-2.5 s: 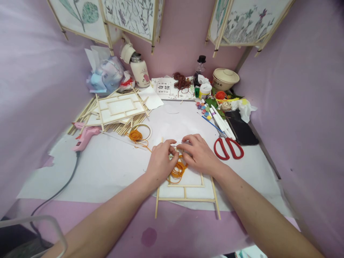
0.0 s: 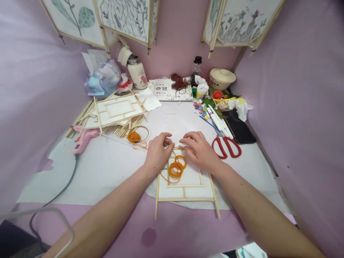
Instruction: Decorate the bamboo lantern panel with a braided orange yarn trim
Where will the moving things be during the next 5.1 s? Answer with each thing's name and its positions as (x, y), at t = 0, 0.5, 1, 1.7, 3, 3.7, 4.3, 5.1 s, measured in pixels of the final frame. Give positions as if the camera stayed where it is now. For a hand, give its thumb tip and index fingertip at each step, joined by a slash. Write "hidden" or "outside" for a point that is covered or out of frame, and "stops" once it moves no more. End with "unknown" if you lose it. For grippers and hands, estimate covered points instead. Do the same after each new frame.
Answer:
braided orange yarn with coiled tail: (177, 164) (177, 164) (178, 165) (178, 167) (175, 167) (175, 167) (193, 148) (195, 148)
left hand: (172, 144)/(172, 137) (165, 141)/(167, 137) (176, 151)/(168, 156) (174, 154)/(174, 155) (84, 151)/(63, 143) (85, 154)/(72, 145) (189, 161)/(191, 149) (193, 161)/(190, 148)
right hand: (187, 147)/(179, 144) (201, 137)/(193, 135) (206, 135)/(199, 133) (207, 135)/(200, 135) (216, 138)/(209, 135) (218, 153)/(213, 151) (202, 149)/(198, 146) (205, 149)/(203, 151)

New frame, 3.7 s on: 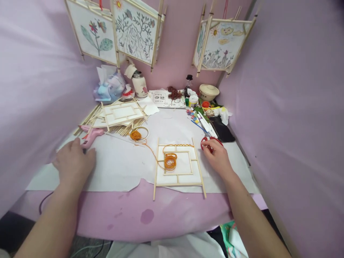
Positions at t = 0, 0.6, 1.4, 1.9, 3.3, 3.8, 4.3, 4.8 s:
pink hot glue gun: (92, 135) (92, 135) (92, 135) (92, 135) (64, 164) (175, 141) (228, 156) (213, 155)
braided orange yarn with coiled tail: (171, 158) (185, 144) (187, 145) (184, 145) (171, 156) (171, 156) (171, 156) (188, 144)
left hand: (94, 147)/(83, 139) (181, 153)/(183, 144) (185, 154)/(183, 144) (184, 154)/(180, 141) (67, 175)/(68, 184) (172, 169)/(168, 163) (220, 183)/(214, 174) (184, 150)/(186, 151)
right hand: (205, 146)/(201, 145) (193, 145)/(189, 143) (195, 145)/(194, 147) (188, 149)/(187, 150) (209, 149)/(206, 146) (201, 182)/(195, 168) (225, 161)/(213, 160) (208, 156)/(203, 162)

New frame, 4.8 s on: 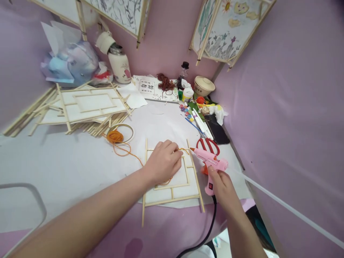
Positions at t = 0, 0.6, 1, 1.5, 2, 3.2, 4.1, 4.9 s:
pink hot glue gun: (211, 163) (208, 162) (207, 162) (206, 162) (205, 162) (201, 162) stops
left hand: (180, 157)/(181, 158) (180, 158)/(176, 161) stops
right hand: (209, 166)/(200, 171) (206, 166)/(201, 173) (206, 165)/(202, 175) (206, 165)/(203, 177) stops

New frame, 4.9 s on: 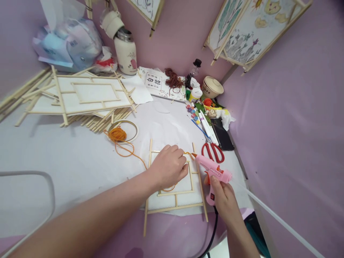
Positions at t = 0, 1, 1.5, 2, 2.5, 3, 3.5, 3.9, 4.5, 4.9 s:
pink hot glue gun: (214, 171) (220, 166) (218, 156) (229, 155) stops
left hand: (186, 164)/(180, 166) (186, 163)/(180, 165) (184, 165)/(180, 164) (185, 163)/(179, 165) (185, 162)/(180, 164) (188, 156)/(191, 156) (183, 157)/(187, 156) (185, 157)/(190, 153) (182, 157)/(188, 157) (184, 157)/(190, 155)
right hand: (212, 175)/(207, 186) (219, 168)/(214, 166) (215, 156)/(211, 164) (206, 162)/(204, 163) (198, 157)/(197, 160) (198, 153)/(197, 155) (199, 152)/(197, 154) (201, 150)/(200, 154) stops

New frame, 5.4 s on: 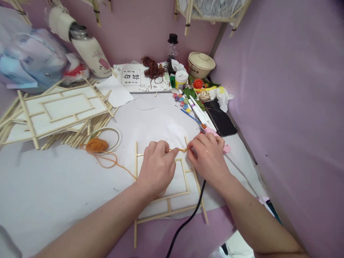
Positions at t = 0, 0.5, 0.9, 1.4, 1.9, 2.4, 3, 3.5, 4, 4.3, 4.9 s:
braided orange yarn with coiled tail: (182, 150) (179, 150) (178, 149) (179, 150) (179, 150) (182, 150) (188, 150) (188, 149) (151, 159) (189, 150) (187, 150)
left hand: (170, 157)/(178, 149) (172, 157)/(180, 152) (172, 156)/(182, 150) (172, 158)/(182, 153) (173, 158)/(182, 156) (176, 153)/(179, 150) (185, 149)/(185, 152) (185, 150)/(186, 151) (184, 154)/(188, 155) (183, 153)/(187, 153) (182, 153)/(185, 154)
right hand: (191, 148)/(190, 150) (187, 144)/(186, 148) (186, 143)/(184, 147) (187, 143)/(185, 147) (187, 142)/(185, 147) (189, 143)/(188, 147) (192, 147)/(191, 150) (193, 146)/(193, 150) (194, 145)/(190, 147) (200, 152)/(193, 150) (196, 156)/(190, 153)

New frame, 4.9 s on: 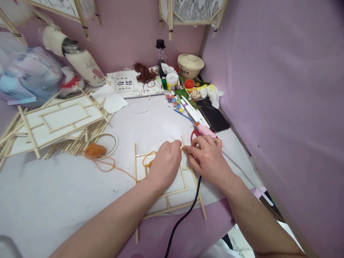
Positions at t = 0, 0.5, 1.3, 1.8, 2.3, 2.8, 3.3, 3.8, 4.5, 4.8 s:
braided orange yarn with coiled tail: (182, 148) (182, 148) (148, 159) (148, 160) (179, 147) stops
left hand: (177, 151)/(180, 152) (177, 151)/(180, 152) (179, 150)/(181, 150) (178, 147)/(180, 147) (177, 145)/(177, 140) (177, 145)/(177, 140) (174, 143)/(177, 140) (179, 147)/(178, 150) stops

